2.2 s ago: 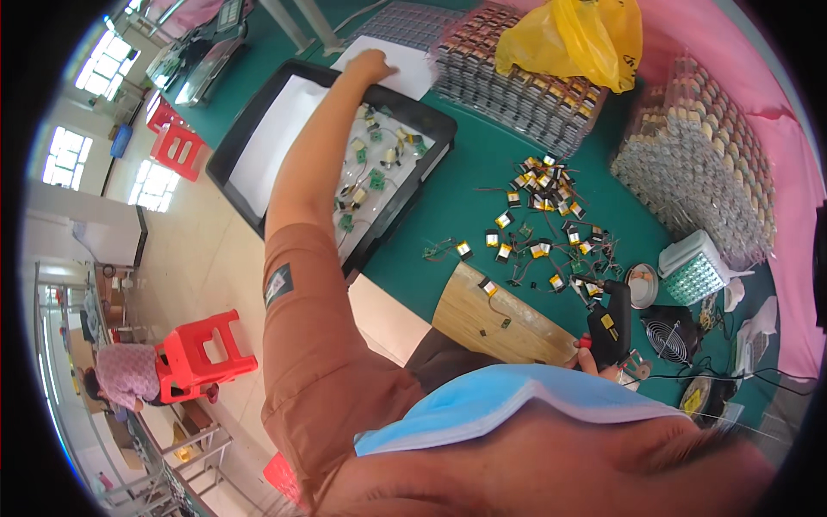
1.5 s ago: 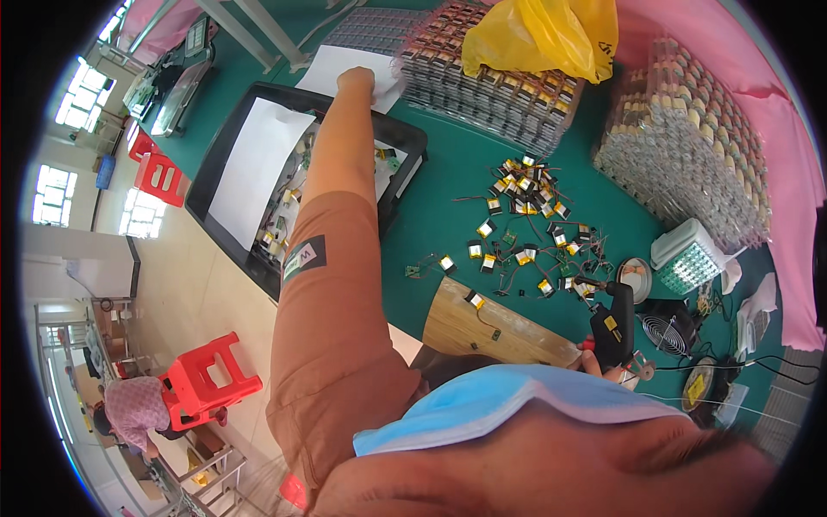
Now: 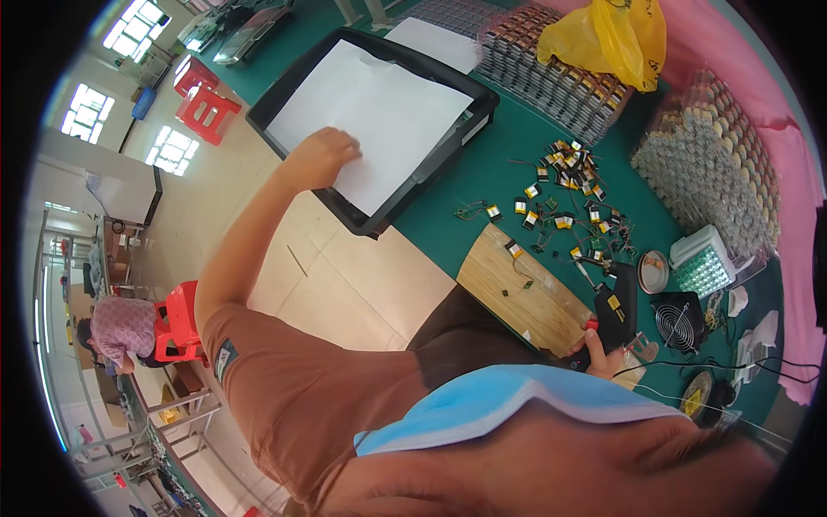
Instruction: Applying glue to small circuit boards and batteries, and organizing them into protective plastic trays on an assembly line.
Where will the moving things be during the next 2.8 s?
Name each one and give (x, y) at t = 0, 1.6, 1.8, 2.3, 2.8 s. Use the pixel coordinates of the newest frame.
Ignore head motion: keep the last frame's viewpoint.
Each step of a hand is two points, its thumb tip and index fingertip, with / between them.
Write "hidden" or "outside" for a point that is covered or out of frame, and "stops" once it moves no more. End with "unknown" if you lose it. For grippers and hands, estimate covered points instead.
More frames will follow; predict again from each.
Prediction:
white paper sheet: (392, 132) (421, 127) stops
black soldering gun with red trigger: (616, 311) (622, 279) (625, 279) (618, 275) (616, 276)
left hand: (339, 166)/(354, 152) (447, 40)/(463, 36) (458, 42)/(466, 44) (449, 45)/(456, 43) (451, 22)/(450, 20)
right hand: (589, 330)/(593, 319) (595, 299)/(600, 291) (597, 297)/(603, 291) (591, 294)/(596, 289) (591, 294)/(597, 287)

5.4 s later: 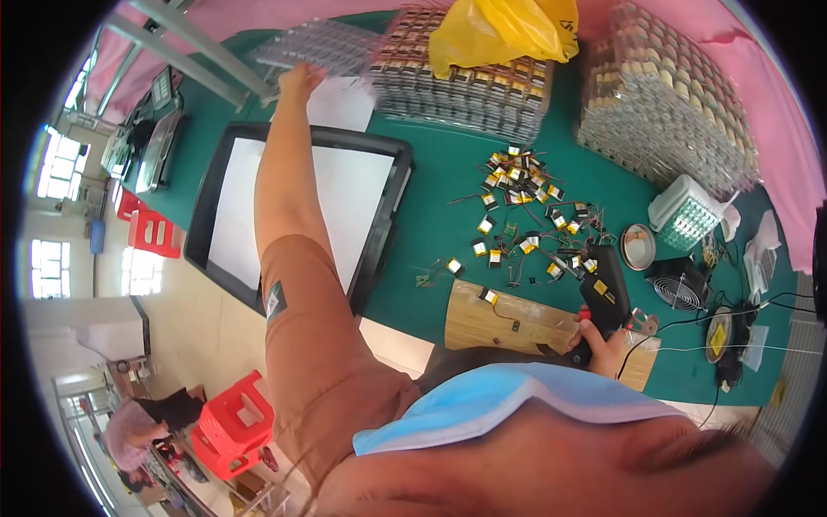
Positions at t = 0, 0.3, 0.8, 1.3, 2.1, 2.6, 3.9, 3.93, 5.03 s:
white paper sheet: (238, 211) (238, 211) (238, 211) (238, 211) (212, 222) (211, 243) stops
white paper sheet: (336, 209) (336, 209) (336, 209) (336, 209) (336, 209) (313, 243) (306, 257) stops
empty clear plastic tray: (323, 49) (259, 45) (315, 177) (495, 170) (484, 194) (516, 181) (249, 241) (252, 244) (269, 234)
black soldering gun with red trigger: (605, 293) (607, 304) (629, 230) (619, 225) (621, 227) (648, 234) (594, 244) (600, 242) (620, 260)
left hand: (274, 69)/(274, 72) (254, 60)/(243, 69) (306, 246)/(295, 253) (346, 249)/(333, 214) (258, 213)/(237, 185) (325, 249)/(306, 204) (209, 280)/(189, 270) (204, 283)/(183, 278) (239, 281)/(202, 267)
right hand: (576, 328)/(576, 314) (584, 333)/(584, 316) (624, 273)/(603, 249) (611, 248)/(599, 213) (612, 263)/(599, 255) (633, 265)/(620, 254) (593, 264)/(564, 246) (597, 263)/(569, 245) (611, 276)/(594, 263)

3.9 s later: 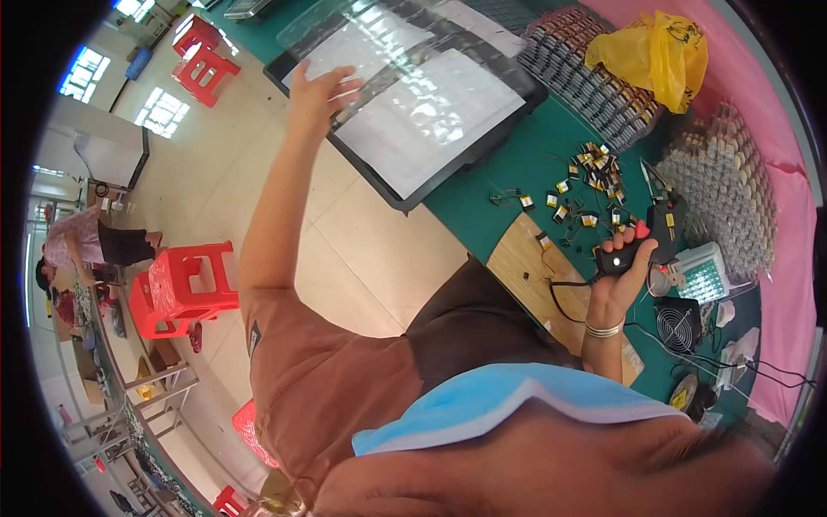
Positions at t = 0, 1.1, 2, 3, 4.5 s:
empty clear plastic tray: (401, 78) (399, 90) (408, 93) stops
black soldering gun with red trigger: (663, 230) (665, 259) (665, 259) (655, 241) (658, 249)
left hand: (341, 71)/(308, 64) (345, 107)/(319, 75) (359, 127)/(360, 104) (386, 171)/(380, 173) (381, 135)/(387, 129)
right hand: (656, 242)/(639, 224) (655, 267)/(645, 254) (654, 267)/(645, 255) (649, 252)/(637, 243) (651, 255)/(639, 247)

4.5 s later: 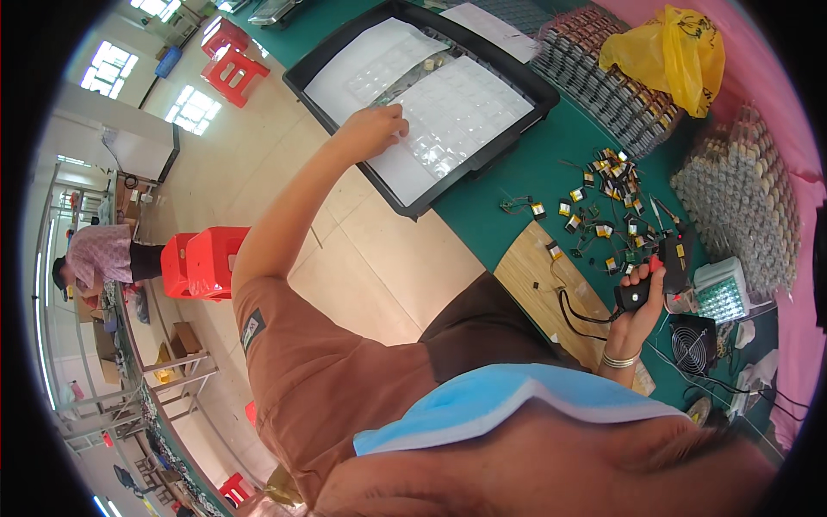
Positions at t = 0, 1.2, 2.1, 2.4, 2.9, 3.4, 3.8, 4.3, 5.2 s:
empty clear plastic tray: (424, 101) (411, 98) (415, 99) (403, 103) (410, 93) stops
black soldering gun with red trigger: (673, 264) (670, 265) (674, 274) (684, 292) (686, 380) (681, 443) (666, 406) (653, 388) (652, 371)
green circuit board with wired battery: hidden hidden hidden hidden hidden (584, 236) (606, 254) (616, 373) (605, 374)
left hand: (394, 141)/(400, 134) (357, 116)/(342, 108) (364, 75)/(354, 66) (366, 76)/(350, 64) (398, 97)/(393, 93) (567, 233)/(569, 227) (599, 242)/(594, 238) (615, 359)/(616, 363) (603, 364)/(605, 355)
right hand: (665, 270)/(653, 261) (663, 273)/(652, 264) (665, 283)/(655, 271) (663, 304)/(661, 287) (647, 390)/(661, 365) (651, 454)/(658, 428) (637, 410)/(645, 391) (615, 387)/(626, 372) (610, 383)/(623, 361)

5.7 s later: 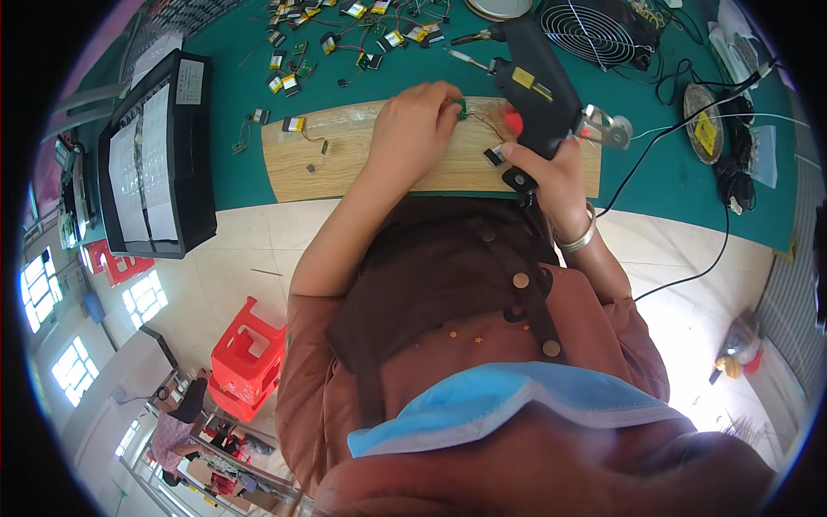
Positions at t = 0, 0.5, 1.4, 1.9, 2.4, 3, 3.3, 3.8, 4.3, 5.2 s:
black soldering gun with red trigger: (538, 90) (576, 127) (639, 164) (647, 173) (678, 155) stops
bunch of small wired batteries: (336, 27) (336, 27) (336, 27) (336, 27) (336, 27) (336, 27) (336, 27) (336, 31) (325, 48) (306, 64)
right hand: (507, 148)/(509, 121) (530, 181)/(533, 146) (609, 203)/(597, 173) (622, 220)/(658, 190) (659, 200)/(687, 187) unknown

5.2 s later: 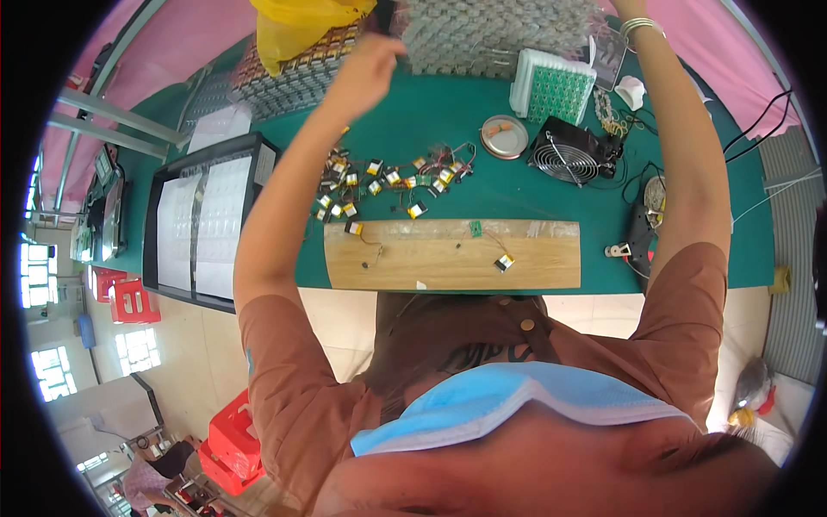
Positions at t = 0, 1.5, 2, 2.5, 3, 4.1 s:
clear plastic tray for cream-colored components: (498, 10) (469, 20) (443, 137) (426, 85) (423, 54) (258, 76)
left hand: (396, 60)/(402, 52) outside (325, 116)/(326, 123) (310, 103)/(319, 106) (301, 85)/(309, 88) (119, 210)/(192, 124)
right hand: outside outside (554, 92)/(556, 94) (538, 55)/(535, 55) (531, 15)/(526, 22) outside

